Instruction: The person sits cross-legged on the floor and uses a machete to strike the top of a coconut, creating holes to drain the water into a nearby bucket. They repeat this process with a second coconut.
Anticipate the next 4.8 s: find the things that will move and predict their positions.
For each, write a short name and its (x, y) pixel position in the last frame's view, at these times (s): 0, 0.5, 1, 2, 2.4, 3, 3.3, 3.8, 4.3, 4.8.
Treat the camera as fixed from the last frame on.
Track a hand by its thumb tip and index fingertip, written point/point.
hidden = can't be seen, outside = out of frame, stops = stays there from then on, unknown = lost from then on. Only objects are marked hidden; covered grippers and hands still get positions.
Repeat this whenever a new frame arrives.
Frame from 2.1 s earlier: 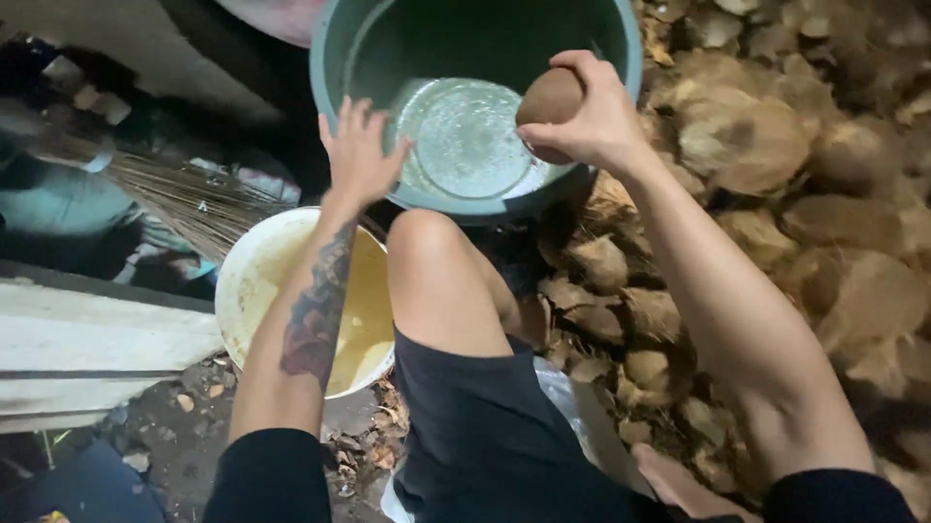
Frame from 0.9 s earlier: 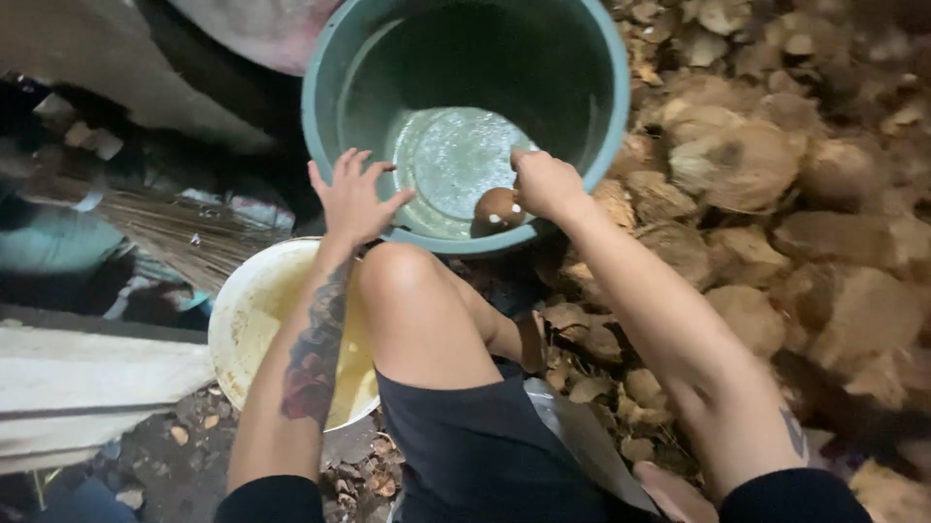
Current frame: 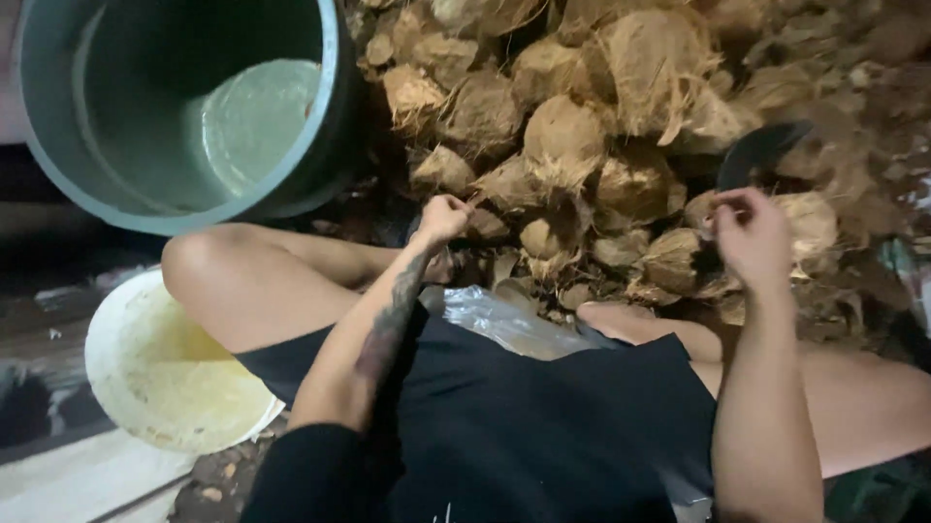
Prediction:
round brown coconut: (442, 171) (445, 171) (443, 181) (497, 236) (518, 285) (513, 273) (508, 281) (507, 284) (516, 261) (500, 247)
left hand: (466, 205)/(465, 213) (418, 181)/(415, 172) (431, 185)/(416, 191) (476, 209)/(500, 195) (509, 259)/(527, 242) (486, 288)/(540, 230) (484, 266)/(531, 236) (471, 296)/(538, 250) (503, 245)/(536, 210) (489, 210)/(501, 205)
right hand: (721, 209)/(702, 205) (680, 237)/(670, 231) (605, 236)/(597, 227) (555, 235)/(562, 205) (617, 197)/(587, 246) (667, 205)/(599, 246) (529, 235)/(510, 237) (633, 183)/(599, 250) (607, 208)/(599, 223) (550, 231)/(549, 206)

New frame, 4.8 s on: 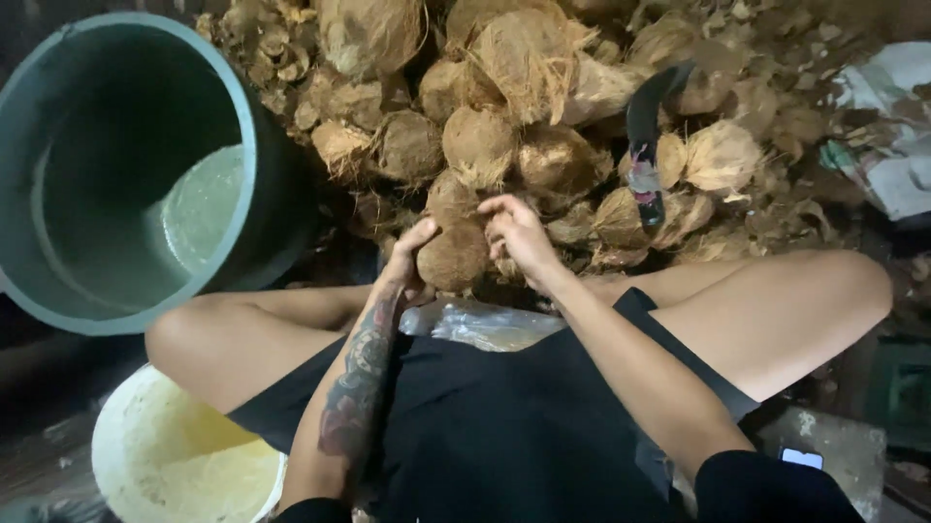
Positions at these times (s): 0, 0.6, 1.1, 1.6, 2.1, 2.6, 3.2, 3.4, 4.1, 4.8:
round brown coconut: (452, 254) (424, 225) (419, 238) (411, 231) (412, 231) (415, 229) (416, 233) (414, 226) (412, 230) (424, 235)
curved dark machete: (642, 131) (642, 131) (637, 128) (631, 119) (502, 243) (463, 269) (468, 273) (569, 303) (508, 323) (459, 284)
left hand: (433, 224)/(446, 217) (383, 200)/(417, 194) (386, 210)/(415, 210) (377, 202)/(409, 205) (367, 203)/(406, 198) (380, 206)/(406, 201) (382, 212)/(410, 206) (379, 208)/(405, 202) (374, 209)/(405, 202) (389, 214)/(409, 208)
right hand: (493, 225)/(486, 204) (578, 54)/(628, 17) (613, 196)/(649, 179) (627, 162)/(635, 169) (493, 320)/(497, 331) (493, 332)/(502, 340) (493, 341)/(506, 355) (491, 351)/(497, 369) (496, 327)/(507, 342) (493, 335)/(511, 340)

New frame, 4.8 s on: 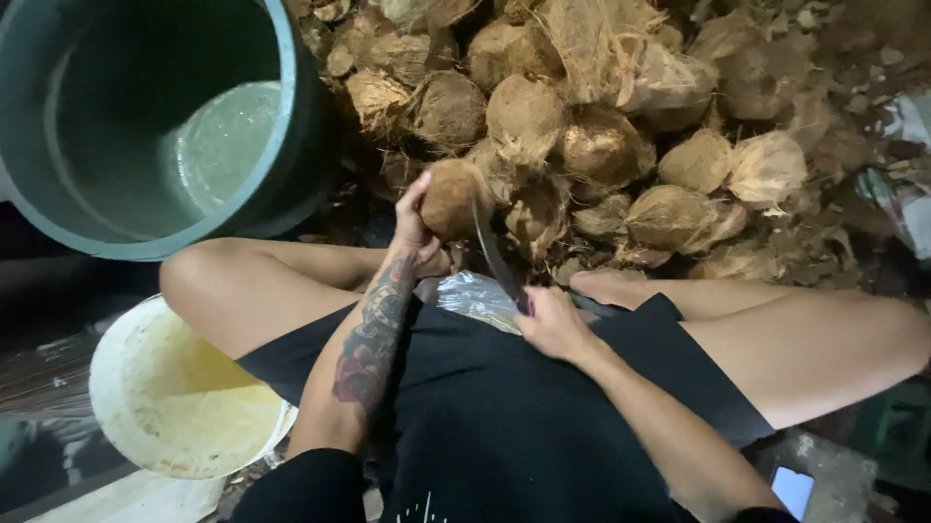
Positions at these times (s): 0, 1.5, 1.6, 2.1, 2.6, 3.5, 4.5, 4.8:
curved dark machete: (493, 254) (704, 434) (525, 269) (666, 414) (658, 377) (525, 237) (682, 395) (516, 250)
left hand: (422, 172)/(442, 168) (437, 175)/(458, 176) (438, 175)/(457, 174) (437, 174)/(459, 172) (444, 178)/(460, 168) (407, 162)/(449, 166) (420, 168)/(455, 177) (413, 169)/(443, 170)
right hand: (514, 311)/(532, 319) (532, 343)/(532, 348) (521, 306)/(531, 315) (535, 340)/(527, 338) (535, 325)/(531, 341) (535, 312)/(542, 317) (540, 363)/(548, 368) (534, 312)/(545, 324)

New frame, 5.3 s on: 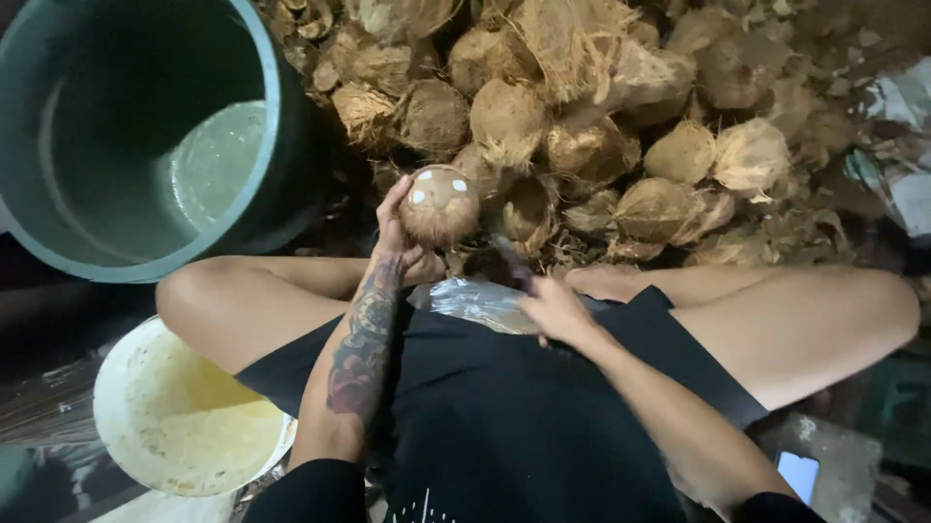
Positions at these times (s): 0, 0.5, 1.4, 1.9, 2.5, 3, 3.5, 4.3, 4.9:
curved dark machete: (512, 261) (622, 319) (517, 240) (524, 267) (515, 261) (630, 356) (596, 223) (487, 242) (489, 246)
right hand: (522, 302)/(539, 310) (520, 305)/(531, 301) (528, 310)/(534, 317) (513, 309)/(521, 320) (517, 311)/(525, 323) (526, 310)/(534, 312) (531, 330)/(537, 333) (522, 306)/(529, 316) (520, 310)/(525, 315)

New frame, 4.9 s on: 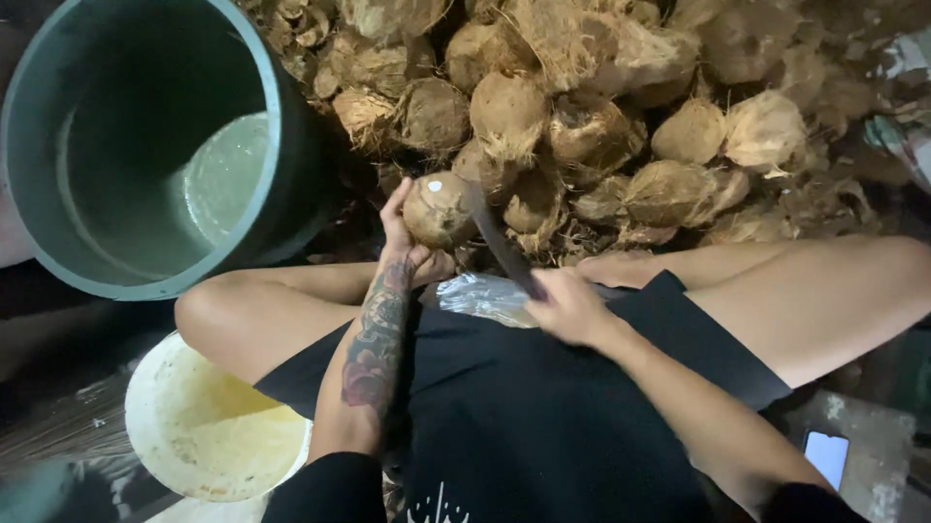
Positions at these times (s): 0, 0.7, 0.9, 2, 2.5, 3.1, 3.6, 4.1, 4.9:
round brown coconut: (439, 209) (444, 216) (433, 212) (445, 206) (451, 204) (448, 204) (444, 203) (440, 203) (426, 190)
curved dark machete: (499, 244) (499, 257) (487, 263) (737, 322) (546, 201) (527, 202) (522, 236) (533, 266) (524, 203)
left hand: (410, 180)/(442, 183) (410, 185)/(435, 184) (399, 186)/(424, 181) (420, 177)/(441, 180) (421, 179)/(449, 178) (417, 180)/(448, 178) (396, 180)/(436, 173) (399, 180)/(436, 173) (382, 175)/(413, 164)
right hand: (534, 307)/(538, 311) (526, 313)/(544, 322) (522, 334)/(545, 340) (531, 318)/(546, 326) (529, 309)/(537, 312) (530, 291)/(531, 291) (528, 295)/(528, 296) (528, 298)/(524, 302) (531, 287)/(530, 285)

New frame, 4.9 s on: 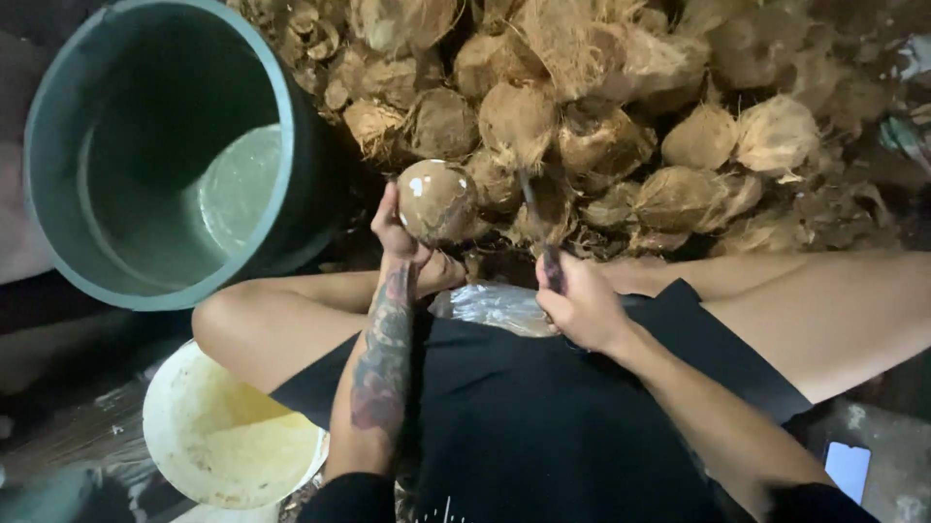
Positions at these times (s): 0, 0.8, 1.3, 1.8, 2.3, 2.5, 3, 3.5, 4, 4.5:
round brown coconut: (436, 202) (448, 207) (436, 208) (451, 214) (456, 212) (448, 210) (452, 217) stops
curved dark machete: (534, 215) (568, 263) (559, 192) (529, 250) (530, 266) (534, 217) (527, 254) (489, 259) (625, 333) (567, 195)
left hand: (393, 188)/(424, 177) (408, 183)/(443, 178) (387, 190)/(428, 178) (420, 184)/(447, 181) (420, 185)/(450, 185) (408, 193)/(448, 187) (414, 192)/(449, 187) (431, 192)/(454, 195) (425, 194)/(448, 192) (433, 196)/(451, 194)
right hand: (542, 298)/(542, 296) (531, 313)/(539, 320) (551, 294)/(551, 299) (542, 303)/(547, 309) (537, 302)/(537, 303) (544, 296)/(550, 300) (538, 301)/(545, 313) (541, 308)/(535, 295) (530, 316)/(532, 309) (545, 302)/(542, 306)

